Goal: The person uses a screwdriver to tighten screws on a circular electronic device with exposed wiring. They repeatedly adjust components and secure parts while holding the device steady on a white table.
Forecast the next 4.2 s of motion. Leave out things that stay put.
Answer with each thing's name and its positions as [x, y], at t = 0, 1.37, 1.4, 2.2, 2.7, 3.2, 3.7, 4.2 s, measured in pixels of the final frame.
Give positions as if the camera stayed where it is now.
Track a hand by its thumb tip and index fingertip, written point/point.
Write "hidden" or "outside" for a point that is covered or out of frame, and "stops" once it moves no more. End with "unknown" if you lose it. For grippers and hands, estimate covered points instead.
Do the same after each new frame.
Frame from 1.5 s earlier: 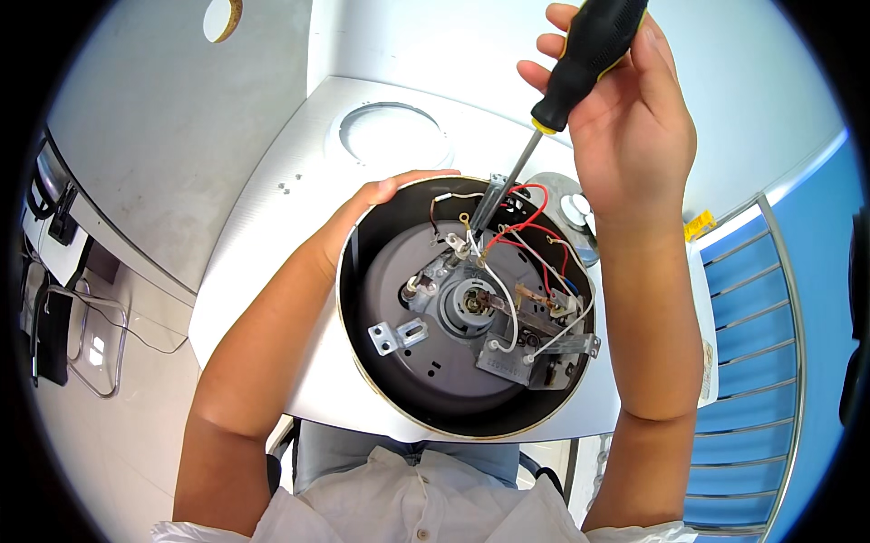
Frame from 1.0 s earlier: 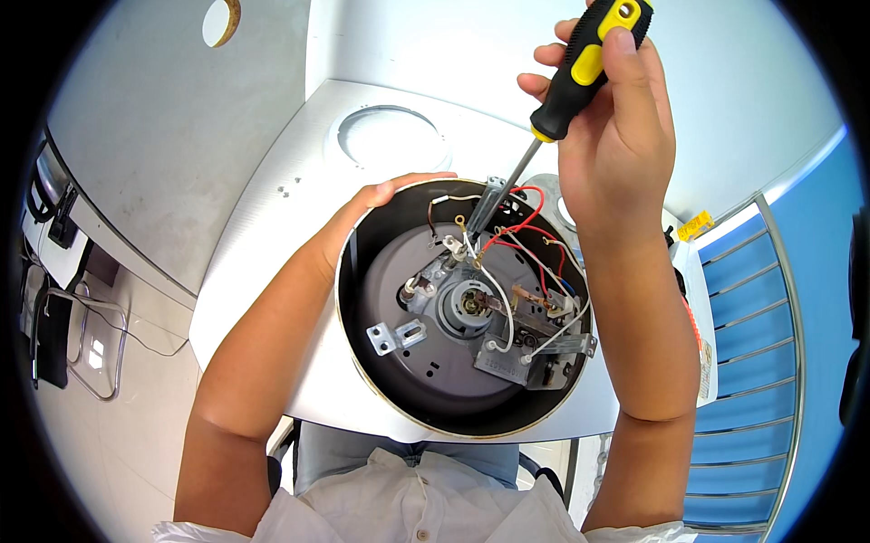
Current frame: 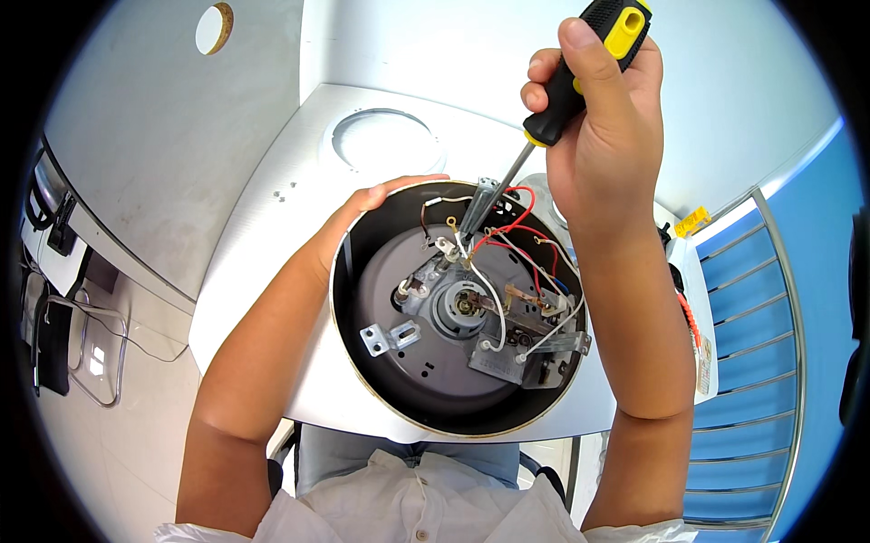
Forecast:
black and yellow screwdriver: [560, 106] [556, 97] [555, 97] [563, 102] [575, 102] [567, 102] [560, 97] [586, 79]
right hand: [614, 13]/[592, 18] [621, 33]/[572, 5] [624, 34]/[571, 5] [629, 30]/outside [656, 49]/[594, 2] [632, 39]/[586, 10] [627, 39]/[590, 17] [633, 29]/[593, 20]

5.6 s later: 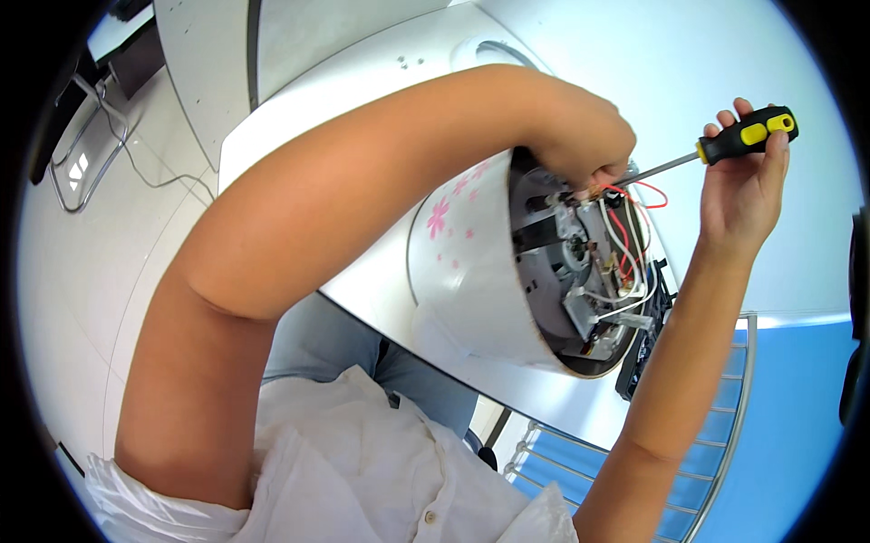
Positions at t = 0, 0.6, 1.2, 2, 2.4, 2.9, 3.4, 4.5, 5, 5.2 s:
black and yellow screwdriver: [725, 144] [747, 165] [754, 168] [750, 169] [756, 179] [751, 156] [751, 156] [767, 166] [769, 151] [769, 161]
round rice cooker body with exposed wiring: [544, 255] [562, 242] [572, 241] [575, 243] [575, 243] [571, 244] [571, 245] hidden [571, 245] [573, 243]
left hand: [575, 192]/[579, 180] [568, 173]/[574, 172] [577, 179]/[582, 175] stops
right hand: [779, 135]/[761, 112] [813, 190]/[788, 114] [826, 196]/[792, 114] [817, 196]/[786, 107] [819, 197]/[789, 113] [816, 191]/[788, 116] [811, 188]/[790, 121] [820, 174]/[806, 111] [820, 169]/[805, 127] [833, 153]/[810, 114]

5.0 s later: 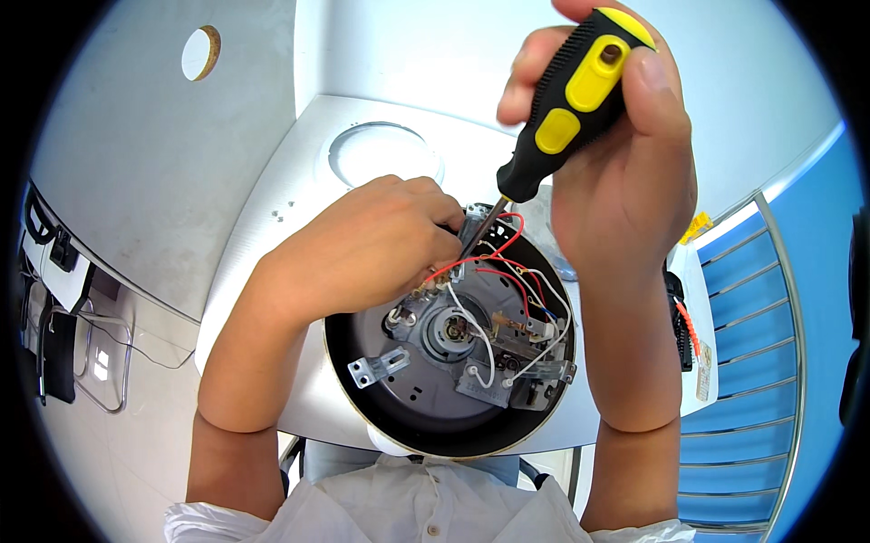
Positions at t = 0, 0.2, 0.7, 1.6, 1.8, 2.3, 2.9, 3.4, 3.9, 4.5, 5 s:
right hand: [651, 89]/[612, 26] [663, 28]/outside [685, 76]/[589, 22] [674, 79]/outside [685, 43]/outside [654, 67]/[586, 26] [653, 62]/[575, 19] [693, 46]/outside [657, 73]/[583, 25] [651, 41]/outside [628, 43]/outside

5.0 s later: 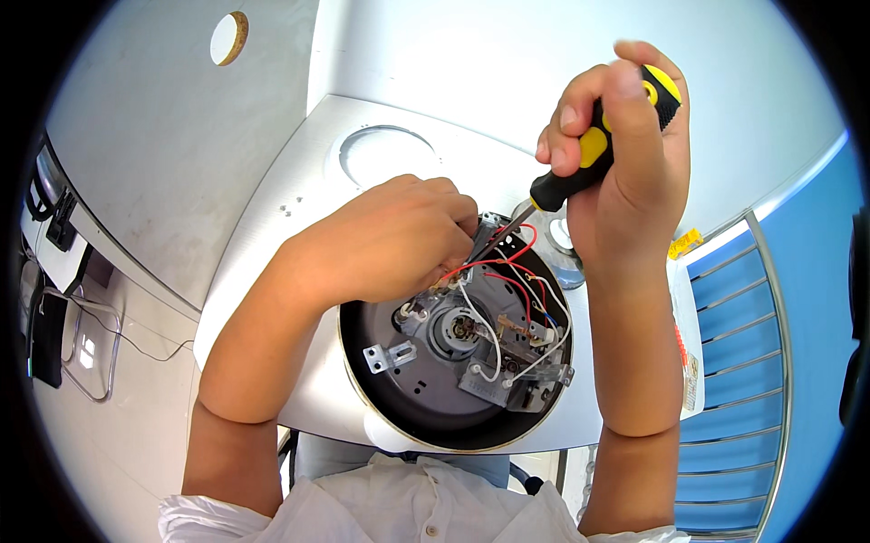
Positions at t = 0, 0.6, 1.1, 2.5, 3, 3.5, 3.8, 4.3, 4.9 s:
black and yellow screwdriver: [574, 171] [572, 169] [574, 167] [583, 154] [604, 143] [729, 313] [635, 328] [596, 341] [585, 343]
round rice cooker body with exposed wiring: [454, 330] [454, 332] [457, 333] [461, 328] [468, 325] [473, 333] [463, 326] [461, 330] [461, 333]
left hand: [433, 269]/[440, 262] [441, 268]/[448, 259] [443, 271]/[445, 262] [444, 263]/[451, 257] [447, 270]/[457, 260] [410, 232]/[432, 197] [371, 195]/[419, 192] [354, 220]/[414, 204] [371, 231]/[418, 213]
right hand: [644, 91]/[608, 42] [609, 79]/[606, 65] [668, 91]/[611, 62] [607, 68]/[602, 70] [610, 58]/[609, 57] [780, 270]/[772, 250] [676, 288]/[662, 282] [637, 300]/[621, 294] [625, 302]/[607, 294]

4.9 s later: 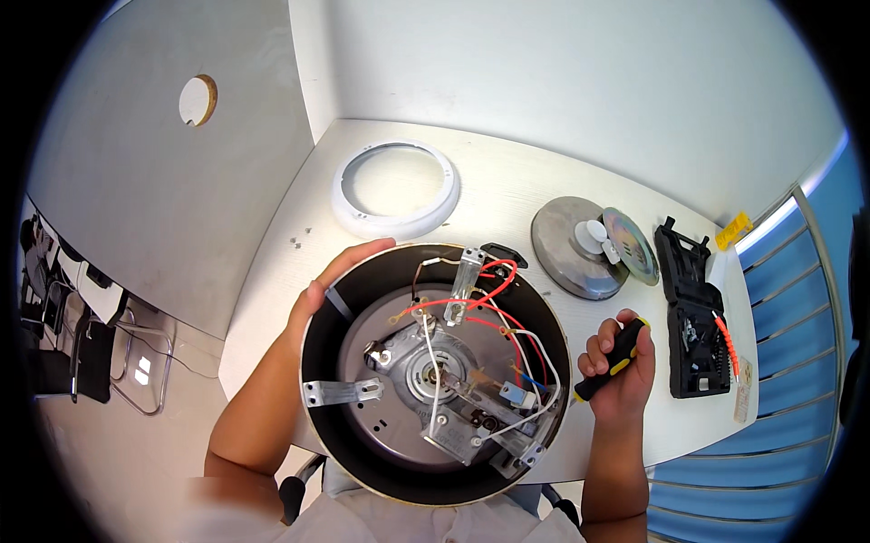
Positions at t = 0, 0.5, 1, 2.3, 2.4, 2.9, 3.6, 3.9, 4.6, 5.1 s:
black and yellow screwdriver: [598, 376] [598, 374] [545, 217] [535, 237] [538, 240] [543, 245] [546, 250] stops
left hand: [313, 280]/[393, 244] [321, 285]/[387, 241] [306, 255]/[368, 237] [326, 252]/[362, 241] [326, 252]/[363, 241] [325, 251]/[369, 245] [328, 249]/[371, 244] [329, 245]/[372, 242] stops
right hand: [648, 326]/[626, 317] [643, 325]/[620, 316] [526, 243]/[521, 227] [522, 265]/[499, 242] [524, 267]/[501, 242] [525, 264]/[498, 241] stops

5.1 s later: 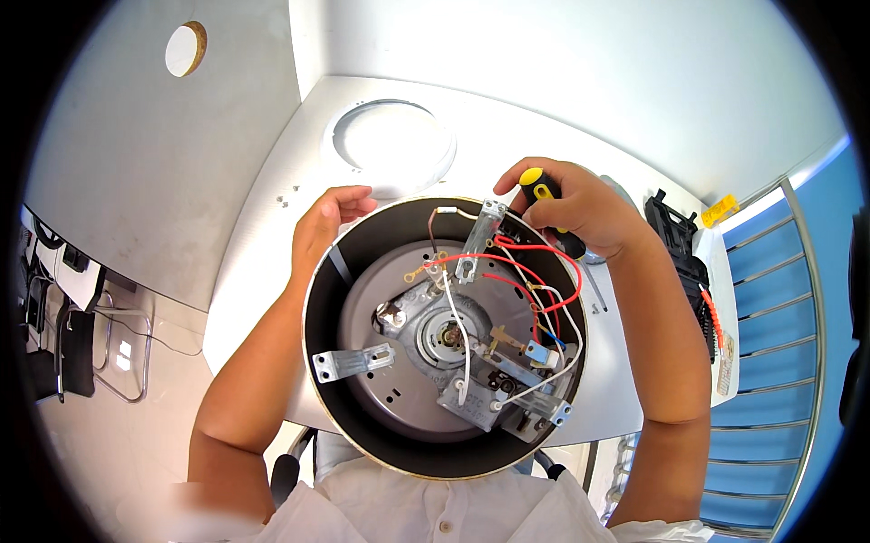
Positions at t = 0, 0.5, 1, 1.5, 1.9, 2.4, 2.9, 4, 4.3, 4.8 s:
black and yellow screwdriver: [553, 212] [549, 202] [550, 206] [554, 204] [555, 205] [556, 205] [556, 208] [722, 306] [742, 347] [728, 299]
left hand: [323, 198]/[365, 196] [324, 200]/[366, 197] [325, 203]/[367, 199] [335, 201]/[374, 197] [335, 202]/[371, 199] [332, 201]/[370, 198] [329, 203]/[369, 199] [332, 203]/[370, 199] [336, 201]/[369, 200] [361, 207]/[370, 204]
right hand: [535, 221]/[506, 195] [531, 220]/[505, 194] [528, 221]/[512, 196] [536, 221]/[519, 196] [534, 220]/[519, 195] [534, 219]/[521, 194] [529, 217]/[518, 192] [746, 280]/[753, 213] [806, 363]/[818, 271] [802, 284]/[793, 214]

